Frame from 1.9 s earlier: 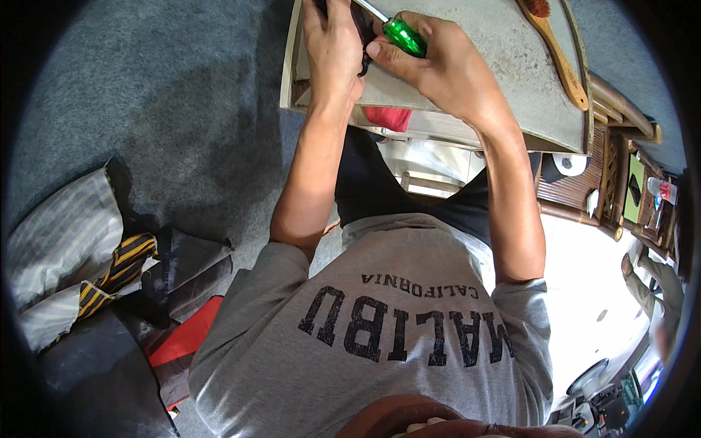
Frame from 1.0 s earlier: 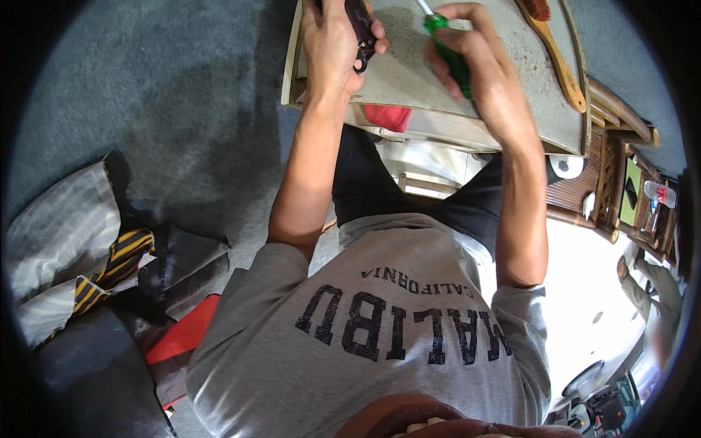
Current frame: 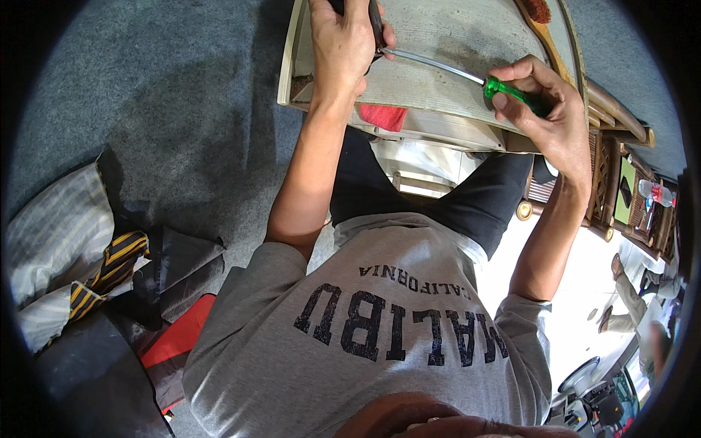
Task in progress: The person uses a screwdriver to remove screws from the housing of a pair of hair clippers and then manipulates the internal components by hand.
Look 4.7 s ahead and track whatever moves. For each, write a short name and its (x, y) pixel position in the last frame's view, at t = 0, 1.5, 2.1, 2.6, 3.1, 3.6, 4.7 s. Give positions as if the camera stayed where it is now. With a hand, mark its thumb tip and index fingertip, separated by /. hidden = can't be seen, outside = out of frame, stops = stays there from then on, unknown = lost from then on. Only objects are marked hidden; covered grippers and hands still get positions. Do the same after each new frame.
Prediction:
green-handled screwdriver: (495, 88) (494, 87) (497, 82) (501, 55) (500, 58) (491, 65) (497, 50)
left hand: outside outside outside outside outside outside outside/(376, 0)
right hand: (497, 98)/(492, 79) (496, 96)/(490, 80) (491, 97)/(491, 73) (517, 96)/(538, 79) (507, 91)/(536, 76) (502, 98)/(535, 93) (513, 82)/(522, 48)

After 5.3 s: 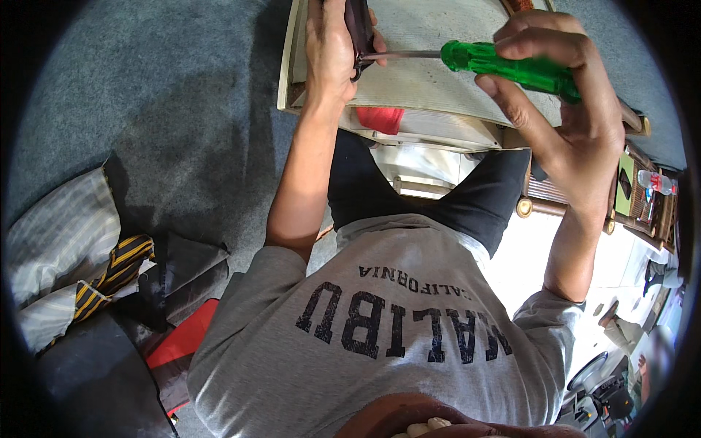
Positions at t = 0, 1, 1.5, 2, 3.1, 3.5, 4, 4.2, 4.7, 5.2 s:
green-handled screwdriver: (460, 56) (467, 62) (466, 65) (467, 66) (473, 69) (469, 70) (473, 70) (468, 69) (470, 72) (474, 65)
left hand: outside/(360, 9) outside/(366, 17) outside/(367, 18) outside/(365, 19) outside/(368, 20) outside/(369, 20) outside/(369, 19) outside/(363, 17) outside/(369, 16) outside/(373, 18)
right hand: (491, 86)/(503, 42) (500, 85)/(533, 54) (507, 81)/(535, 59) (507, 91)/(533, 64) (507, 99)/(535, 69) (513, 93)/(538, 74) (511, 86)/(538, 73) (509, 86)/(535, 78) (501, 95)/(534, 73) (497, 89)/(502, 59)

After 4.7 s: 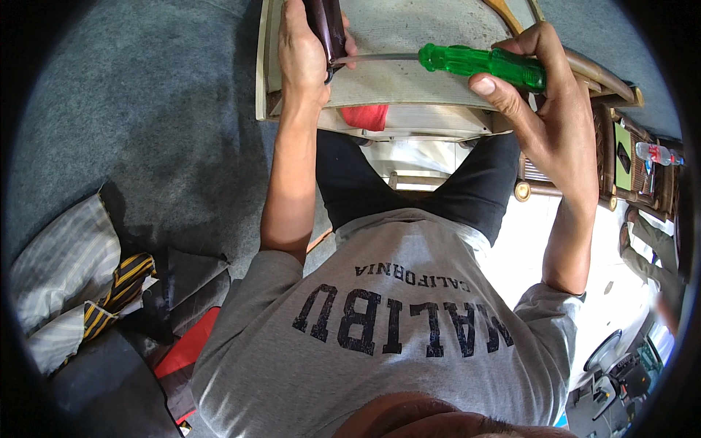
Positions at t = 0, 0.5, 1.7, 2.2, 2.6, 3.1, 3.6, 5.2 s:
dark maroon hair clippers: (326, 22) (333, 21) (338, 8) (334, 22) (326, 30) (327, 21) (319, 28) (328, 57)
green-handled screwdriver: (436, 58) (440, 51) (454, 27) (475, 25) (445, 27) (443, 32) (442, 33) (431, 27)
left hand: outside/(336, 17) outside/(339, 18) outside outside (316, 17)/(350, 14) (337, 14)/(339, 2) (302, 17)/(344, 19) (332, 28)/outside
right hand: (469, 77)/(505, 49) (468, 72)/(469, 40) (456, 31)/(462, 40) (436, 32)/(457, 36) (411, 30)/(434, 46) (411, 36)/(436, 52) (410, 38)/(438, 55) (437, 35)/(428, 21)

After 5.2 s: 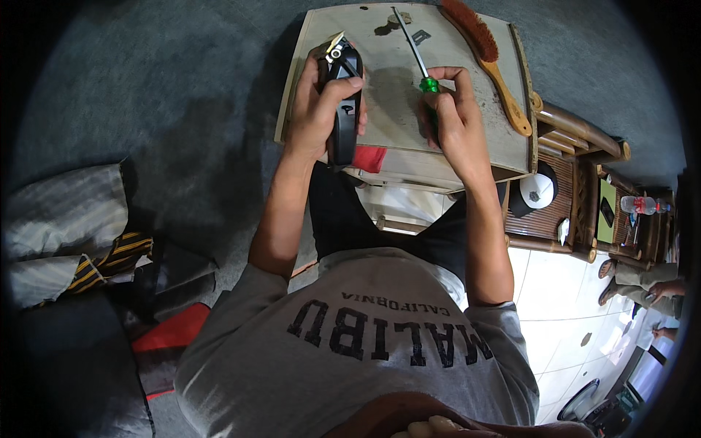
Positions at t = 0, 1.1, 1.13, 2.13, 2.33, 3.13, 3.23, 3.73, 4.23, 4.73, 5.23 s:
dark maroon hair clippers: (343, 101) (326, 84) (326, 84) (329, 90) (327, 94) (317, 104) (317, 104) (324, 97) stops
green-handled screwdriver: (429, 87) (447, 107) (447, 106) (444, 115) (444, 114) (441, 114) (440, 115) (450, 118) (448, 109) stops
left hand: (351, 78)/(351, 48) (358, 78)/(341, 42) (357, 79)/(341, 42) (356, 99)/(355, 59) (358, 92)/(357, 58) (343, 80)/(359, 72) (348, 75)/(358, 74) (370, 65)/(379, 81) (371, 60)/(373, 80) stops
right hand: (433, 94)/(428, 81) (446, 112)/(439, 97) (447, 111)/(439, 96) (447, 114)/(435, 109) (447, 113)/(436, 109) (438, 122)/(430, 110) (437, 122)/(432, 110) (454, 105)/(440, 110) (448, 94)/(431, 102) (446, 99)/(435, 106) (458, 102)/(440, 103)

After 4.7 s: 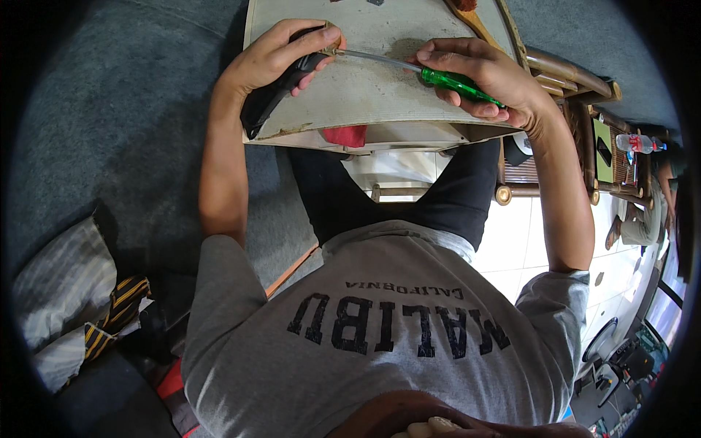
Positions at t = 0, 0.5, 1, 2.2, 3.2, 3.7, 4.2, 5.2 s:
green-handled screwdriver: (430, 76) (433, 72) (433, 78) (428, 79) (426, 75) (431, 91) (433, 82) (442, 9)
left hand: (338, 32)/(340, 54) (334, 27)/(338, 49) (340, 33)/(337, 59) (330, 33)/(344, 57) (325, 26)/(343, 49) (338, 34)/(345, 59) (341, 33)/(344, 60) (324, 10)/(341, 44)
right hand: (427, 58)/(415, 67) (443, 60)/(421, 63) (435, 61)/(426, 64) (420, 81)/(430, 82) (409, 84)/(414, 75) (423, 71)/(426, 88) (417, 86)/(422, 76) (443, 28)/outside

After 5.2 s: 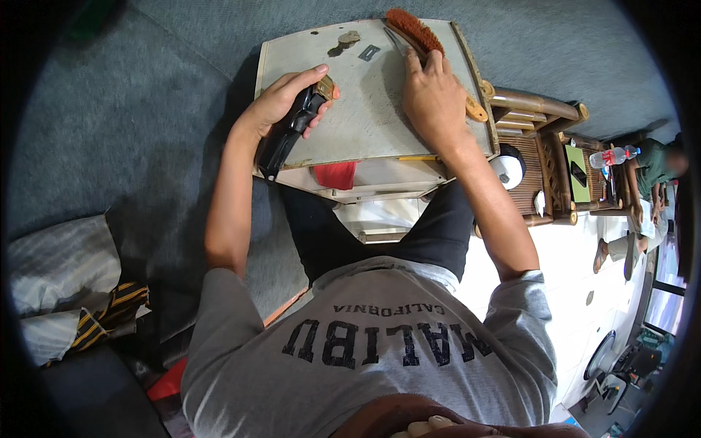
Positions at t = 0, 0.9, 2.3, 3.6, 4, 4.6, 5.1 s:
dark maroon hair clippers: (296, 120) (366, 115) (382, 119) stops
green-handled screwdriver: (417, 64) (403, 65) stops
left hand: (326, 65)/(337, 95) (316, 68)/(345, 63) (363, 108)/(347, 71) (361, 112)/(346, 66) stops
right hand: (418, 80)/(415, 51) (360, 96)/(356, 96) (376, 87)/(374, 65) (368, 91)/(369, 65) stops

